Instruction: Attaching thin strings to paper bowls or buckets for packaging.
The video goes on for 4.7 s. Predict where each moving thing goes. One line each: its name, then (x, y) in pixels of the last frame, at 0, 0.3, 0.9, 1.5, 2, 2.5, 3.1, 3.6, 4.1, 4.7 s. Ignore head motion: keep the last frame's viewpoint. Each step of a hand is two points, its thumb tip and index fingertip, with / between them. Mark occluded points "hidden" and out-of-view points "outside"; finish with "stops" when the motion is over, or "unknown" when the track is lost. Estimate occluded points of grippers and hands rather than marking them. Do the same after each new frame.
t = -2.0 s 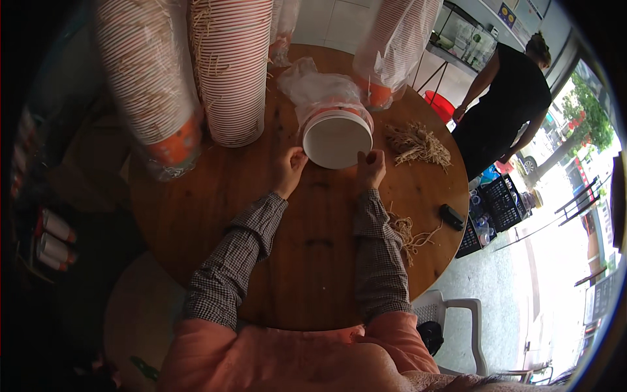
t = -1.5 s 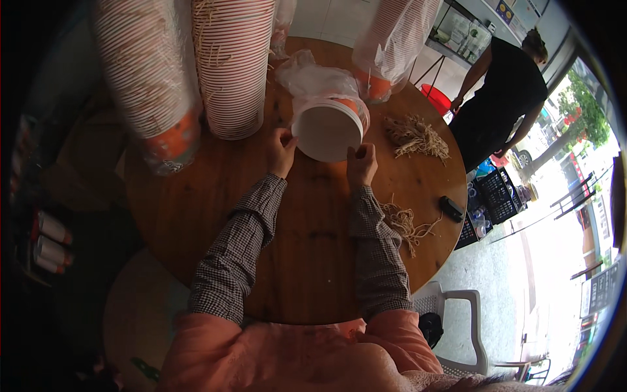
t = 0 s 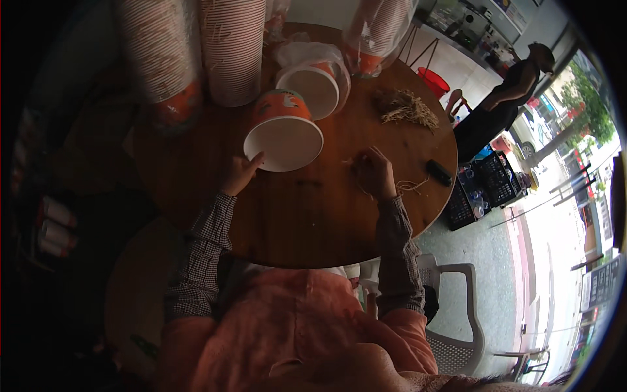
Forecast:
orange paper bucket: (283, 131) (302, 130) (329, 126) (334, 127) (337, 127) (293, 127) (283, 123) (280, 123) (270, 125) (276, 129)
thin beige string: (359, 176) (324, 187) (321, 188) (320, 180) (335, 172) (358, 180) (335, 176) (335, 177) (338, 179) (347, 158)
left hand: (263, 151)/(256, 168) (292, 157)/(294, 186) (312, 162)/(310, 176) (312, 167)/(311, 168) (330, 175)/(330, 172) (313, 171)/(303, 148) (289, 160)/(286, 151) (292, 162)/(289, 153) (289, 158)/(291, 153) (282, 159)/(279, 157)
right hand: (359, 157)/(362, 154) (321, 168)/(318, 169) (322, 171)/(322, 173) (319, 170)/(323, 166) (340, 177)/(341, 174) (359, 142)/(356, 140) (296, 159)/(298, 157) (295, 160)/(299, 156) (300, 156)/(300, 151) (392, 160)/(394, 155)

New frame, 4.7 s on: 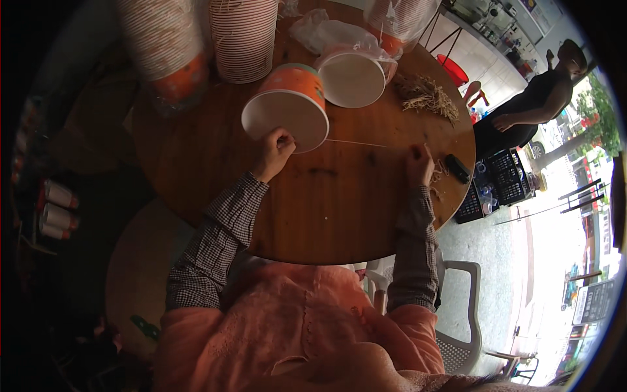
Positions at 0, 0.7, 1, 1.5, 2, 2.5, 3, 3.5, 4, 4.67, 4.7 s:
orange paper bucket: (286, 109) (288, 122) (301, 148) (283, 191) (269, 185) (268, 186) (276, 192) (280, 196) (283, 194) (285, 206) (285, 205)
thin beige string: (362, 144) (369, 168) (375, 188) (355, 194) (365, 173) (309, 237) (348, 239) (322, 232) (322, 230) (325, 240) (324, 240)
left hand: (292, 141)/(289, 139) (314, 167)/(320, 166) (327, 182)/(329, 180) (346, 196)/(347, 188) (301, 187)/(305, 178) (316, 189)/(319, 181) (318, 177)/(319, 172) (328, 190)/(330, 187) (329, 191)/(332, 185) (330, 189)/(333, 191) (330, 191)/(333, 191)
right hand: (408, 149)/(411, 144) (320, 173)/(319, 162) (330, 198)/(326, 187) (360, 204)/(356, 196) (409, 166)/(408, 162) (327, 198)/(326, 184) (353, 212)/(350, 205) (354, 190)/(355, 179) (359, 190)/(359, 190) (342, 191)/(341, 185) (341, 190)/(341, 183)

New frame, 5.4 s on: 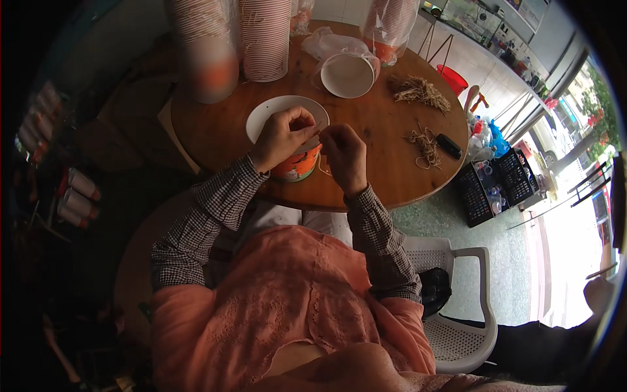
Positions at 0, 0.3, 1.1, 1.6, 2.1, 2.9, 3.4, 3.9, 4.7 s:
thin beige string: (320, 165) (318, 163) (324, 158) (319, 169) (325, 163) (324, 164) (323, 166) (340, 153) (248, 172)
left hand: (317, 129)/(315, 127) (315, 133)/(316, 127) (312, 115)/(319, 121) (315, 127)/(318, 126) (319, 136)/(315, 133) (331, 128)/(334, 120) (330, 128)/(332, 124) (319, 146)/(315, 142) (292, 194)/(311, 199)
right hand: (323, 136)/(324, 134) (325, 134)/(325, 132) (323, 126)/(323, 120) (329, 129)/(328, 127) (340, 127)/(343, 126) (335, 117)/(338, 107) (334, 112)/(336, 102) (380, 86)/(374, 81) (348, 152)/(342, 139)

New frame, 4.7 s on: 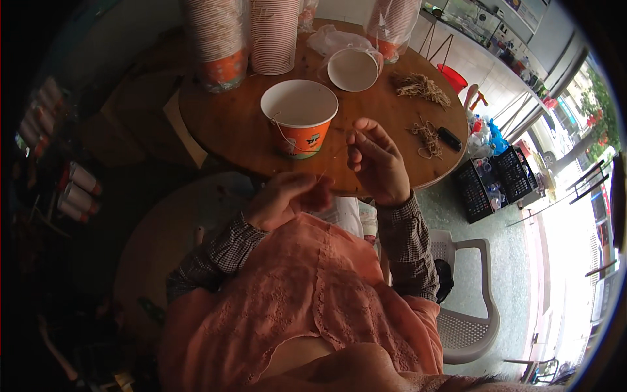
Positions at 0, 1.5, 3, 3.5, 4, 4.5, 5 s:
orange paper bucket: (299, 118) (299, 118) (299, 118) (299, 124) (290, 129) stops
thin beige string: (285, 137) (285, 137) (285, 137) (273, 99) (331, 129) stops
left hand: (312, 174)/(329, 179) (313, 199)/(306, 200) (352, 153)/(354, 134) (271, 140)/(281, 136) (304, 150)/(302, 129) (305, 148)/(311, 136) (306, 149)/(312, 134)
right hand: (365, 135)/(360, 123) (317, 212)/(315, 202) (377, 85)/(373, 81) (424, 86)/(421, 85) (341, 149)/(338, 148) (325, 150)/(320, 148) (322, 150)/(318, 147)

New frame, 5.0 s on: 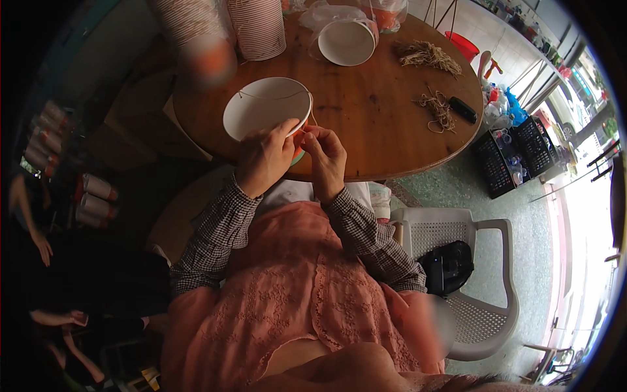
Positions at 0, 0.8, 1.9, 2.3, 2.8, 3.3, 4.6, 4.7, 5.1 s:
orange paper bucket: (268, 118) (278, 119) (280, 120) (284, 119) (284, 122) (283, 124) (306, 125) stops
thin beige string: (312, 111) (275, 128) (270, 123) (281, 119) (283, 121) (253, 118) (280, 119) (280, 119) (275, 115)
left hand: (291, 136)/(296, 118) (283, 123)/(283, 119) (298, 123)/(296, 117) (296, 119)/(298, 117) (297, 121)/(298, 119) (283, 107)/(288, 102) (297, 114)/(301, 108) (297, 114)/(301, 109) (294, 115)/(303, 115)
right hand: (312, 134)/(308, 131) (300, 116)/(298, 110) (302, 110)/(307, 107) (324, 107)/(323, 95) (315, 109)/(315, 102) (301, 123)/(296, 114) (312, 115)/(313, 113) (312, 115)/(312, 113) (309, 121)/(308, 116)

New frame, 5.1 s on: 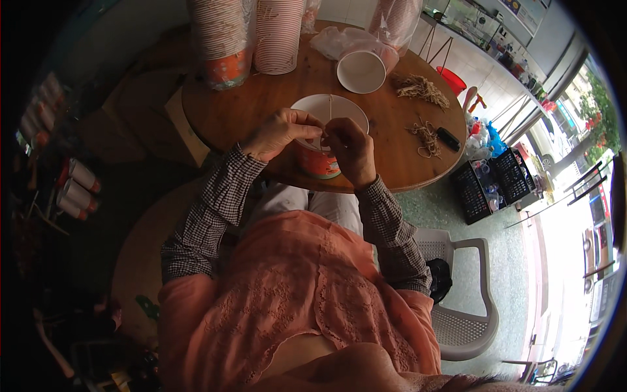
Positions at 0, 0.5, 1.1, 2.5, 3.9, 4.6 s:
orange paper bucket: (326, 134) (326, 134) (330, 133) (323, 115) outside outside
thin beige string: (328, 120) (331, 120) (337, 119) (315, 139) outside outside
left hand: (320, 126)/(324, 128) (325, 129)/(327, 128) (323, 151)/(323, 147) (301, 114)/(304, 104) outside outside
right hand: (330, 133)/(329, 129) (332, 135)/(330, 131) (341, 134)/(340, 131) (335, 202)/(329, 186) (353, 165)/(352, 156) (354, 175)/(353, 165)

